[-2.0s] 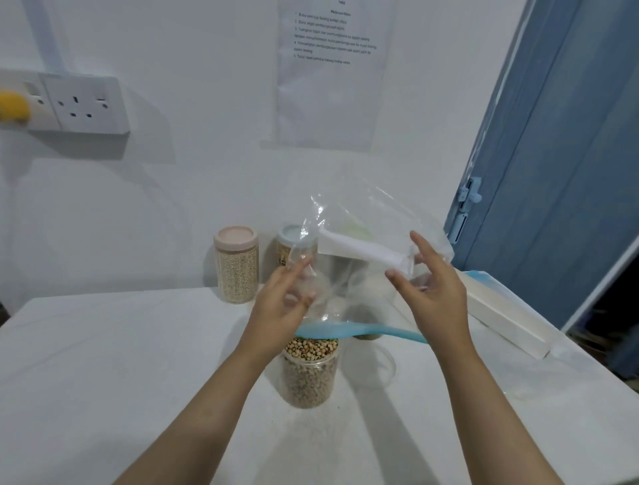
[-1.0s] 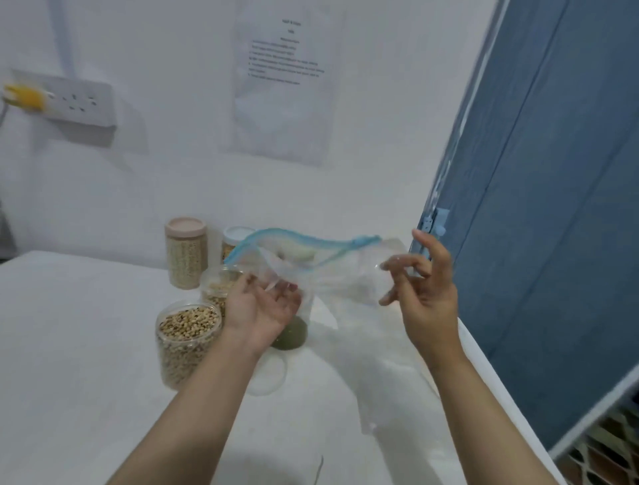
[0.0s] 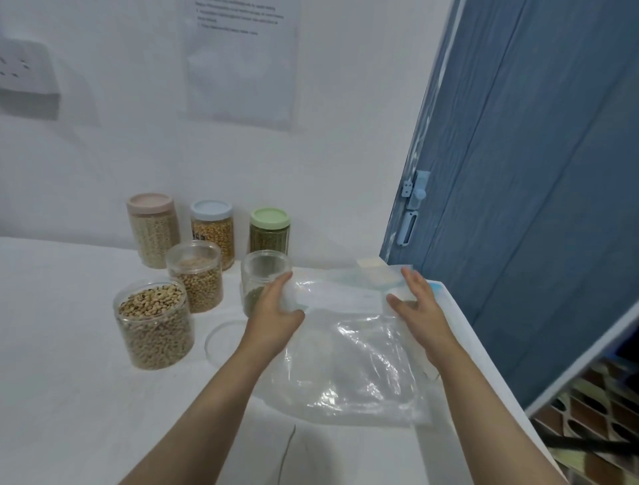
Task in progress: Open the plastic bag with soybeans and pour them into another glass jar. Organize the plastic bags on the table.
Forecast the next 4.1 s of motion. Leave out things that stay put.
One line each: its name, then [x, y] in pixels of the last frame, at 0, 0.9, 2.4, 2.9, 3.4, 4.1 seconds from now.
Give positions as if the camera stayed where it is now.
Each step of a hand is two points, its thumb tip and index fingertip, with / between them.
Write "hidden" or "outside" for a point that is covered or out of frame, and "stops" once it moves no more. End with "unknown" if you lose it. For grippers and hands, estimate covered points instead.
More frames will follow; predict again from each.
clear zip bag with blue seal: [347, 350] [378, 350] [364, 337] [358, 340] hidden hidden
long white cardboard box: [387, 295] [421, 275] [383, 316] [384, 315] [408, 324] [408, 324]
large clear jar of soybeans: [155, 324] [155, 324] [155, 324] [155, 324] [155, 324] [139, 322]
left hand: [300, 311]/[292, 270] [345, 302]/[334, 261] [367, 336]/[348, 313] [365, 363]/[347, 337] [226, 280]/[232, 260] [129, 281]/[148, 270]
right hand: [390, 296]/[401, 266] [433, 287]/[465, 260] [392, 343]/[418, 314] [391, 338]/[418, 314] [279, 296]/[285, 272] [158, 298]/[202, 277]

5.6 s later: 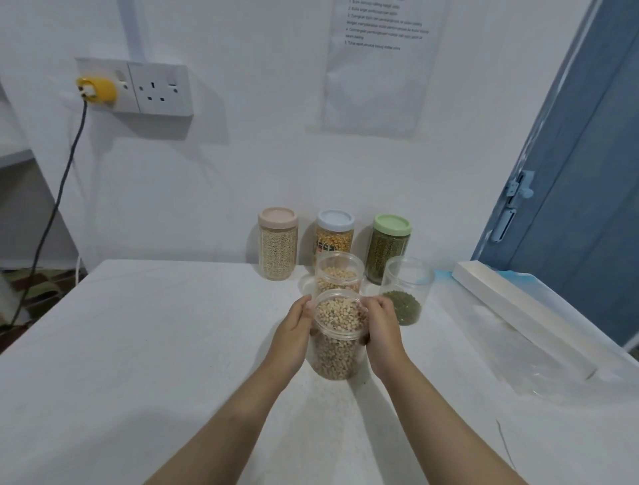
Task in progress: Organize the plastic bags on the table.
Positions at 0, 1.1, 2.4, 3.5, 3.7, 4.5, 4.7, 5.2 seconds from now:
large clear jar of soybeans: [337, 336] [327, 339] [281, 295] [281, 295] [281, 295] [283, 288] [281, 290] [280, 274]
clear round lid: [338, 311] [328, 313] [274, 258] [274, 258] [274, 258] [284, 263] [281, 265] [279, 254]
clear jar of tan grains: [338, 274] [338, 274] [338, 274] [338, 274] [338, 274] [336, 283] [337, 283] [321, 274]
grain jar with pink lid: [278, 243] [278, 243] [282, 232] stops
corn jar with blue lid: [334, 237] [334, 237] [322, 239] [322, 235] [322, 235] [318, 230] stops
mung bean jar with green lid: [388, 247] [388, 247] [388, 247] [380, 243] [358, 239] [356, 234] stops
left hand: [311, 300]/[314, 290] [309, 302]/[311, 293] [283, 240]/[286, 215] [320, 236]/[326, 213] [320, 234]/[326, 211] [300, 275]/[294, 261] [292, 291]/[290, 269] [288, 274]/[288, 253]
right hand: [362, 299]/[360, 300] [344, 300]/[343, 301] [321, 249]/[316, 219] [382, 246]/[380, 222] [358, 247]/[354, 222] [329, 279]/[330, 254] [327, 294]/[330, 264] [316, 282]/[314, 252]

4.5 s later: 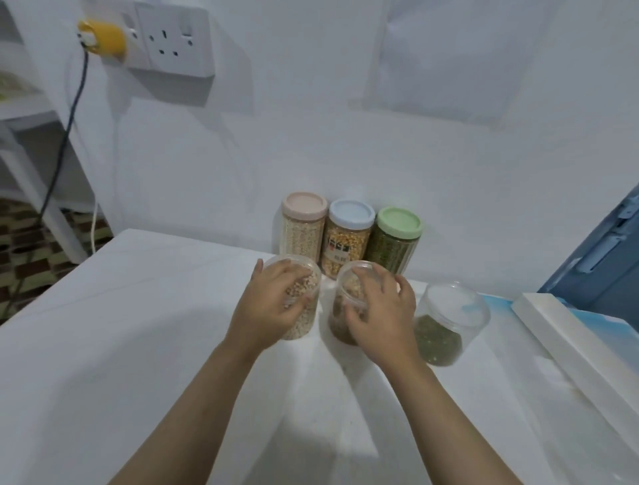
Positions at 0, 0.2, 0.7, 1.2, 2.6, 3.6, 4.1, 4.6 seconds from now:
stack of clear zip bags with blue seals: [569, 400] [569, 400] [569, 400] [569, 400] [569, 400] [589, 413] [542, 397] [521, 399]
long white cardboard box: [589, 362] [589, 362] [589, 362] [589, 362] [589, 362] [596, 379] outside outside
large clear jar of soybeans: [295, 297] [293, 296] [295, 277] [285, 275] stops
clear round lid: [295, 275] [292, 274] [294, 256] [289, 255] stops
clear jar of tan grains: [357, 302] [359, 300] [342, 285] [345, 287] [339, 285] stops
clear jar with some green beans: [447, 324] [447, 324] [447, 324] [455, 321] [400, 300] [396, 296] stops
left hand: [311, 293]/[309, 271] [301, 307]/[303, 278] [302, 282]/[305, 257] [344, 291]/[346, 254] [414, 333]/[414, 298] [623, 428]/[571, 380] [530, 418]/[514, 372] [507, 425]/[463, 363]
right hand: [347, 301]/[355, 268] [343, 316]/[353, 279] [334, 296]/[337, 260] [392, 302]/[413, 266] [435, 330]/[445, 295] outside outside outside

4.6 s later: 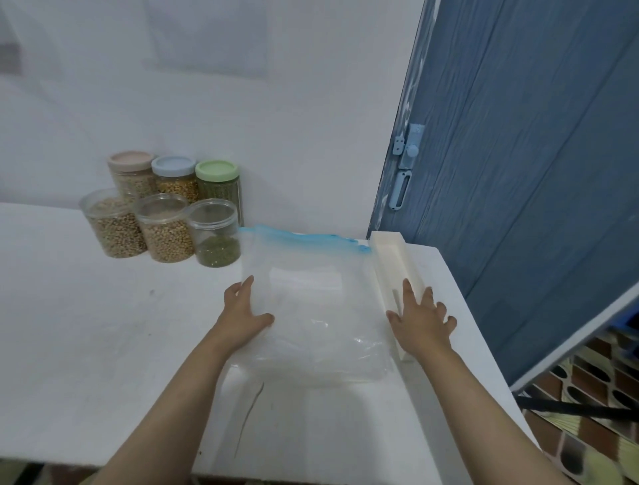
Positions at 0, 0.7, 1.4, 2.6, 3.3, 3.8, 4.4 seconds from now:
stack of clear zip bags with blue seals: [312, 305] [312, 307] [312, 310] [317, 282] [316, 296] [313, 302] [310, 301]
left hand: [272, 316]/[250, 275] [273, 309]/[265, 265] [247, 362]/[260, 298] [247, 276]/[226, 243] [268, 309]/[254, 280] [289, 291]/[287, 270] [284, 303]/[288, 272]
right hand: [392, 308]/[409, 279] [343, 322]/[360, 290] [346, 317]/[346, 297] [364, 288]/[381, 257] [341, 302]/[345, 279] [314, 292]/[319, 267] [314, 290]/[317, 268]

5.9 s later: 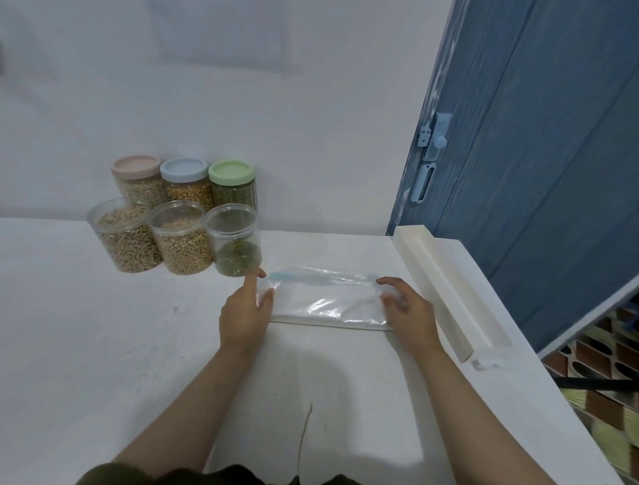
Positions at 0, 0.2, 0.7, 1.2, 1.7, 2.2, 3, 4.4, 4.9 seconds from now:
stack of clear zip bags with blue seals: [327, 299] [329, 300] [334, 302] [333, 302] [332, 302] [334, 312] [328, 320] [337, 327] [337, 326]
long white cardboard box: [450, 293] [450, 293] [450, 293] [450, 293] [450, 293] [450, 293] [450, 293] [351, 276] [340, 279]
left hand: [267, 287]/[262, 275] [269, 286]/[271, 284] [313, 296]/[293, 269] [314, 299]/[291, 276] [321, 300]/[310, 266] [319, 302]/[310, 291] [307, 301]/[302, 298] [315, 311]/[309, 300] [315, 308]/[311, 298]
right hand: [387, 298]/[378, 284] [387, 300]/[374, 282] [385, 294]/[385, 282] [360, 292]/[377, 280] [353, 298]/[360, 279] [354, 295]/[368, 290] [347, 292]/[362, 298] [367, 291]/[370, 295] [366, 302]/[370, 291]

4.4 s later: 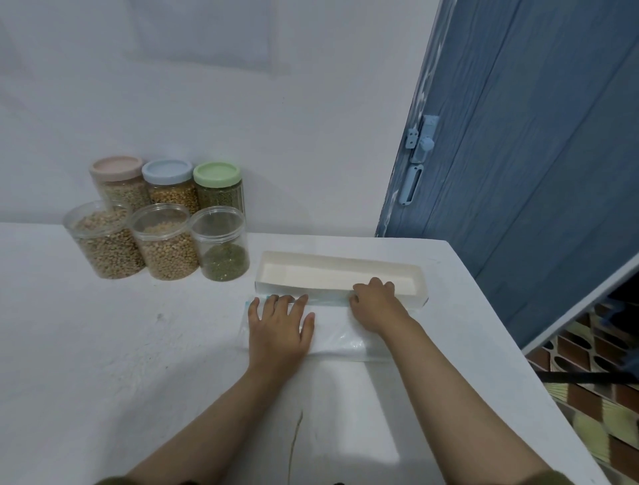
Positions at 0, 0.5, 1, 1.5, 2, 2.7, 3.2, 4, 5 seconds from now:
stack of clear zip bags with blue seals: [327, 330] [327, 330] [332, 330] [327, 336] [335, 289] [330, 262] [325, 267] [329, 276] [329, 279]
left hand: [305, 315]/[299, 303] [305, 312]/[301, 301] [296, 313]/[264, 290] [293, 319]/[259, 296] [293, 285]/[255, 251] [285, 258]/[275, 233] [278, 255]/[274, 244] [303, 281]/[302, 279] [325, 293]/[298, 280]
right hand: [357, 294]/[360, 297] [357, 305]/[360, 293] [371, 320]/[391, 300] [365, 324]/[382, 305] [377, 288]/[403, 258] [370, 259]/[384, 244] [362, 266]/[376, 256] [363, 279]/[361, 275] [344, 287]/[359, 285]

